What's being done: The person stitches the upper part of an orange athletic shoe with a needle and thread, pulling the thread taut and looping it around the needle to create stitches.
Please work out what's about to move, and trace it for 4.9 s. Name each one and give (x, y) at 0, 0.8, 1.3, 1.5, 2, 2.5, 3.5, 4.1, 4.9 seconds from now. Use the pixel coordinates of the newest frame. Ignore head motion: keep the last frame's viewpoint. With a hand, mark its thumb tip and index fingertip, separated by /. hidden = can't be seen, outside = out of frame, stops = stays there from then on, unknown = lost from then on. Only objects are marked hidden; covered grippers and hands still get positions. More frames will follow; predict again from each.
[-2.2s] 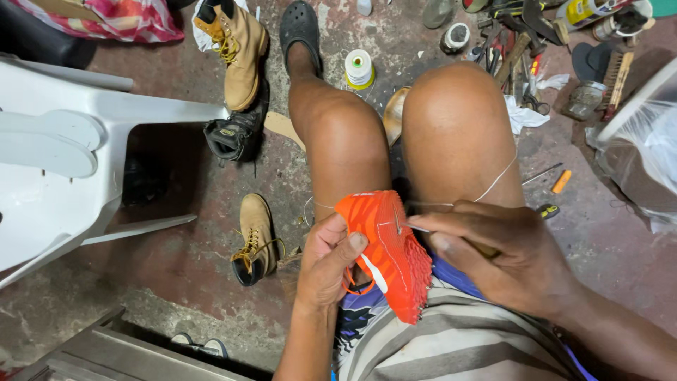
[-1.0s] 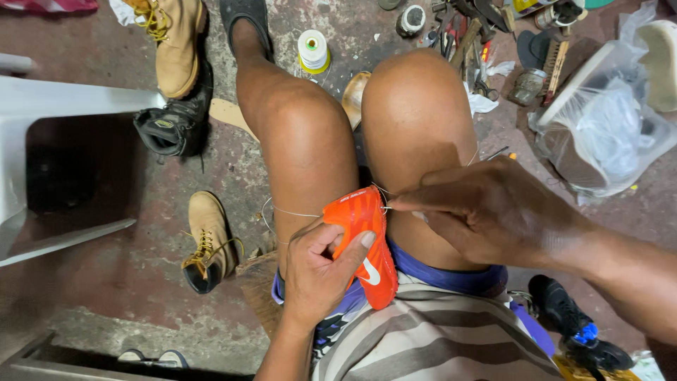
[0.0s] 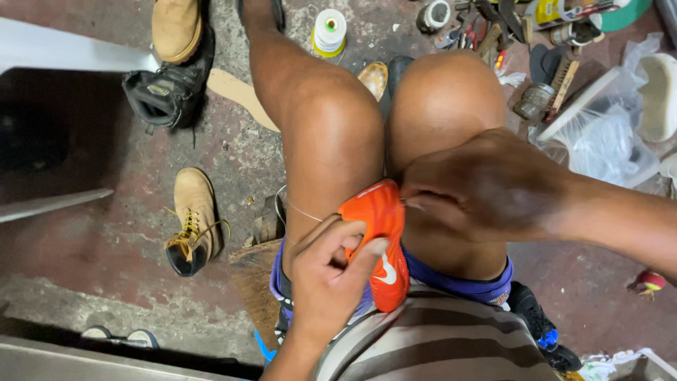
orange athletic shoe: (381, 239) (396, 237) (391, 239) (389, 240) (388, 243) (407, 245) (401, 240) (428, 209) (458, 244)
wooden-handled stitching awl: (418, 201) (483, 191) (448, 209) (455, 217) (456, 225) (452, 221) (466, 205) (474, 214) (479, 213)
white thread: (300, 212) (362, 222) (300, 217) (301, 223) (304, 227) (318, 217) (437, 197) (425, 221) (445, 201)
left hand: (368, 238)/(354, 243) (340, 241)/(339, 233) (353, 230)/(367, 222) (363, 248)/(372, 241) (373, 252)/(377, 260) (393, 253)/(393, 262) (386, 236)/(376, 251) (451, 250)/(446, 223) (484, 227)/(488, 204)
right hand: (418, 210)/(415, 197) (468, 208)/(437, 190) (455, 219)/(442, 204) (464, 226)/(449, 209) (469, 240)/(451, 225) (468, 234)/(444, 213) (453, 226)/(490, 197) (472, 223)/(513, 206) (482, 224)/(510, 214)

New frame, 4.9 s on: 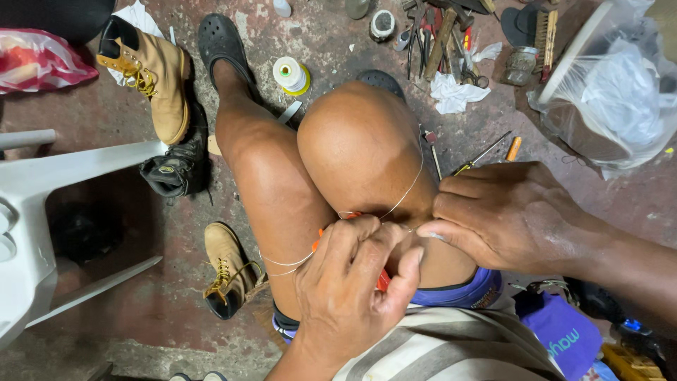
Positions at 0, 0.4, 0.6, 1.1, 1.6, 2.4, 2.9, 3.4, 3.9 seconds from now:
orange athletic shoe: (379, 273) (373, 271) (370, 265) (388, 298) (372, 261) (386, 293) (375, 283) (368, 281) (369, 278)
wooden-handled stitching awl: (423, 228) (421, 220) (424, 217) (422, 214) (422, 212) (429, 213) (435, 213) (415, 216) (422, 208)
white thread: (402, 217) (400, 219) (399, 224) (399, 225) (397, 225) (401, 232) (380, 221) (371, 223) (375, 219)
left hand: (412, 248)/(397, 230) (398, 241)/(392, 228) (396, 244)/(384, 218) (392, 229)/(390, 218) (406, 240)/(387, 214) (387, 233)/(384, 226) (370, 225)/(366, 220) (361, 223)/(360, 221) (357, 224)/(347, 207)
right hand: (427, 239)/(456, 222) (427, 232)/(459, 220) (431, 228)/(451, 216) (430, 228)/(453, 214) (438, 224)/(438, 205) (424, 251)/(414, 251) (392, 222)/(393, 210) (380, 230)/(378, 220) (385, 219)/(385, 216)

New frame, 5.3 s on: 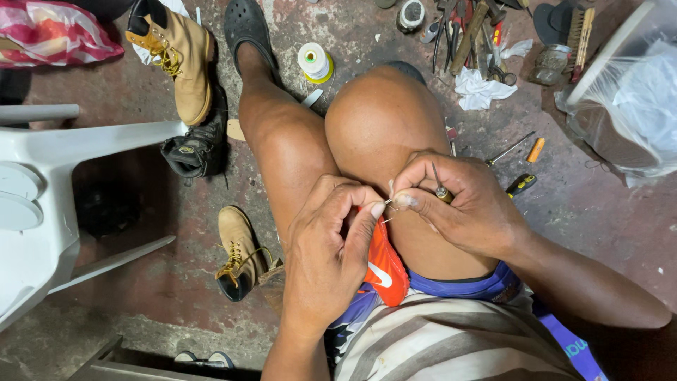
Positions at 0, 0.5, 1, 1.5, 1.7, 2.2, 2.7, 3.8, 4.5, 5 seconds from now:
orange athletic shoe: (383, 260) (388, 269) (371, 258) (391, 281) (384, 264) (386, 248) (367, 255) (357, 273) (348, 267) (351, 257)
wooden-handled stitching awl: (442, 192) (436, 208) (445, 218) (409, 214) (423, 214) (454, 213) (449, 207) (427, 234) (415, 230) (406, 227)
white thread: (388, 203) (386, 207) (393, 223) (382, 215) (433, 178) (403, 205) (427, 205) (323, 248) (423, 220) (460, 180)
left hand: (374, 206)/(373, 201) (376, 214)/(367, 194) (344, 235)/(349, 186) (402, 247)/(378, 155) (405, 258)/(375, 164) (412, 246)/(368, 145) (313, 251)/(298, 220) (258, 261)/(247, 294) (342, 254)/(324, 270) (329, 251)/(318, 285)
right hand: (400, 198)/(402, 195) (395, 203)/(396, 194) (416, 234)/(424, 227) (405, 228)/(409, 211) (486, 125)/(502, 112) (475, 207)/(457, 167) (437, 227)/(414, 178) (385, 257)/(384, 217) (426, 281)/(416, 178) (371, 262)/(379, 206)

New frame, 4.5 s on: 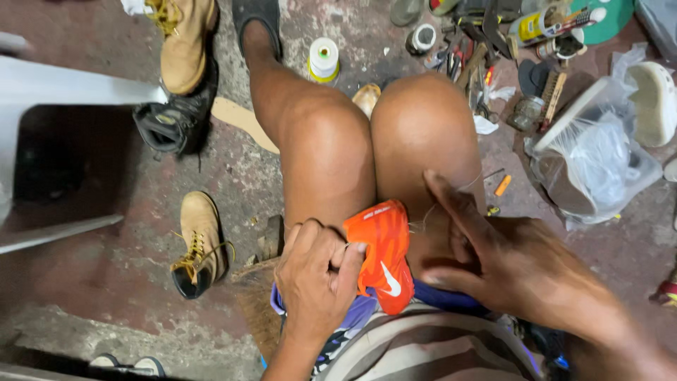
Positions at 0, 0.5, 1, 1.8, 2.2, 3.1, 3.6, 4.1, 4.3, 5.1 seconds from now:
orange athletic shoe: (383, 252) (392, 241) (392, 239) (394, 242) (396, 241) (393, 255) (385, 231) (384, 226) (384, 223) (388, 232)
wooden-handled stitching awl: (438, 225) (435, 220) (495, 196) (463, 188) (486, 202) (467, 267) (450, 247) (433, 234) (430, 229) (468, 221)
white thread: (423, 220) (460, 187) (422, 215) (423, 235) (415, 212) (442, 181) (442, 181) (442, 181) (442, 181) (301, 246)
left hand: (357, 242)/(337, 258) (342, 239)/(329, 272) (358, 243)/(353, 233) (372, 259)/(361, 254) (392, 243)/(385, 236) (360, 247)/(375, 215) (388, 249)/(390, 227) (395, 244)/(396, 227) (395, 242)/(396, 226) (238, 252)/(244, 256)
right hand: (432, 277)/(434, 176) (394, 252)/(412, 196) (451, 208)/(463, 212) (439, 198)/(453, 222) (481, 186)/(463, 197) (433, 261)/(412, 236) (448, 251)/(426, 227) (456, 244)/(430, 225) (450, 237)/(431, 223) (447, 232)/(438, 213)

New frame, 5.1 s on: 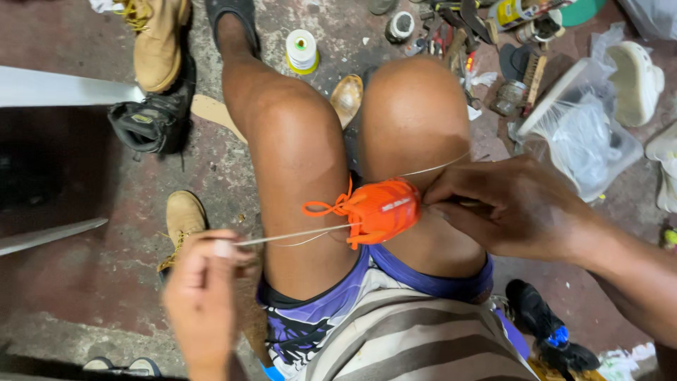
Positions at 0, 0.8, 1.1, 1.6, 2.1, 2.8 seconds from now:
wooden-handled stitching awl: (461, 202) (475, 198) (463, 207) (442, 211) (440, 209) (452, 195)
white thread: (296, 234) (342, 250) (275, 239) (278, 237) (281, 227) (414, 202)
left hand: (231, 237)/(237, 242) (309, 258)/(323, 257) (358, 229)/(365, 213) (376, 230)/(376, 242) (378, 226)/(371, 236) (357, 234)/(356, 222)
right hand: (442, 214)/(432, 195) (449, 207)/(442, 196) (448, 219)/(434, 203) (448, 222)/(441, 205) (450, 222)/(444, 205) (450, 204)/(494, 189)

